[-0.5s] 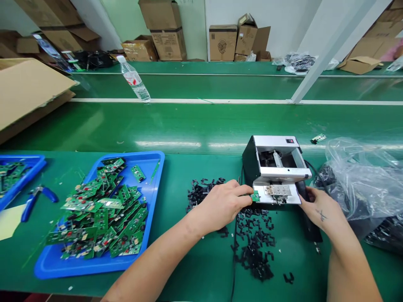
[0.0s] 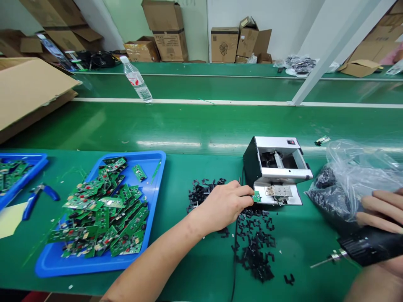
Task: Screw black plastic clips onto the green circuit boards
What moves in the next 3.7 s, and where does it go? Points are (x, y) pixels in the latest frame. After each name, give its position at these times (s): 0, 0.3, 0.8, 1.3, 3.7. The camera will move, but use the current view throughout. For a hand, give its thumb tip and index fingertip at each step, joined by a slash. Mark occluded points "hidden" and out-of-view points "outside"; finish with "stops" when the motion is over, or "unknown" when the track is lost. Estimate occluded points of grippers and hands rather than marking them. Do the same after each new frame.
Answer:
black electric screwdriver: (320, 211) (329, 206) (365, 186) hidden (360, 199)

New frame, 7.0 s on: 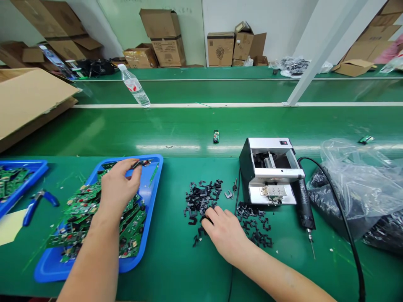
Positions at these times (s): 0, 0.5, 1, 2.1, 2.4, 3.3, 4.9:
small green circuit board: (139, 164) (191, 170) (216, 174) (241, 202) (241, 203) (245, 201) (252, 197)
black plastic clip: hidden hidden hidden (254, 209) (251, 209) (252, 203) (255, 197)
left hand: (139, 166)/(142, 165) (194, 169)/(186, 168) (217, 174)/(218, 174) (243, 205)/(242, 205) (244, 206)/(242, 206) (245, 200)/(245, 208) (243, 204)/(246, 209)
right hand: (212, 223)/(207, 227) (213, 214)/(207, 211) (213, 208)/(206, 210) (258, 210)/(257, 212) (256, 209)/(255, 210) (259, 208)/(258, 208) unknown

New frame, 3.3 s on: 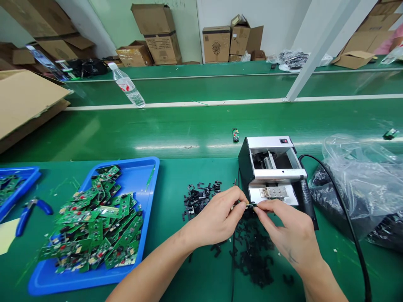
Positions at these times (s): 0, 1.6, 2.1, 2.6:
black electric screwdriver: (306, 200) hidden hidden (343, 172)
small green circuit board: (244, 206) (252, 199) stops
black plastic clip: (252, 206) (255, 198) stops

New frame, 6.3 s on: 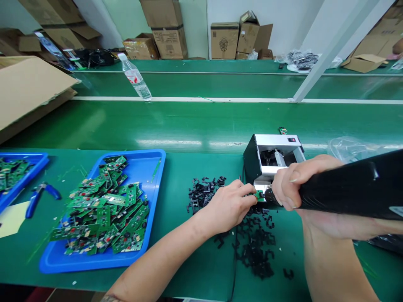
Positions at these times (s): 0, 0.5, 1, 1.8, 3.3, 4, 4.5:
small green circuit board: (259, 196) (246, 193) (232, 185) (235, 183) (247, 194) (247, 205) (248, 204)
black plastic clip: hidden hidden hidden hidden (271, 204) (259, 207) (257, 204)
left hand: (251, 202)/(251, 206) (253, 194)/(252, 190) (251, 188)/(238, 186) (247, 191)/(237, 190) (255, 196)/(253, 208) (252, 206)/(250, 208) (250, 202)/(251, 210)

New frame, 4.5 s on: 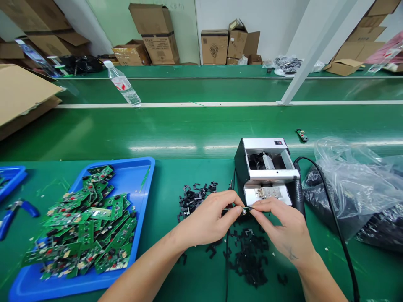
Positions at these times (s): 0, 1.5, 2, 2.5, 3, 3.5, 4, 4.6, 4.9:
black electric screwdriver: (297, 196) (295, 189) (323, 190) outside (360, 191) (387, 197) (339, 164) (321, 170) (373, 185)
small green circuit board: (239, 209) (243, 200) (250, 198) (247, 199) stops
left hand: (241, 207)/(242, 216) (238, 207)/(245, 208) (240, 201)/(247, 200) (236, 204)/(243, 208) stops
right hand: (255, 211)/(253, 212) (287, 185)/(295, 189) unknown

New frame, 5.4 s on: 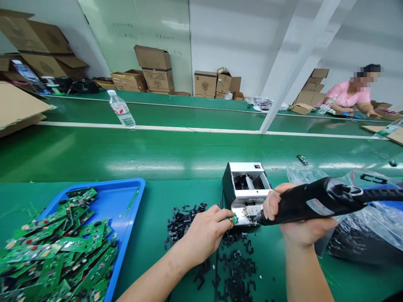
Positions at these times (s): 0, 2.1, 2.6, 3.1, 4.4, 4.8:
black electric screwdriver: (305, 202) hidden hidden (277, 205) stops
small green circuit board: (234, 220) (207, 183) (203, 171) stops
black plastic clip: hidden hidden hidden hidden (245, 234) (239, 223)
left hand: (224, 225)/(232, 229) (209, 184)/(209, 182) (160, 192)/(160, 184) (104, 224)/(108, 221) (222, 216)/(223, 216) (227, 219)/(228, 222)

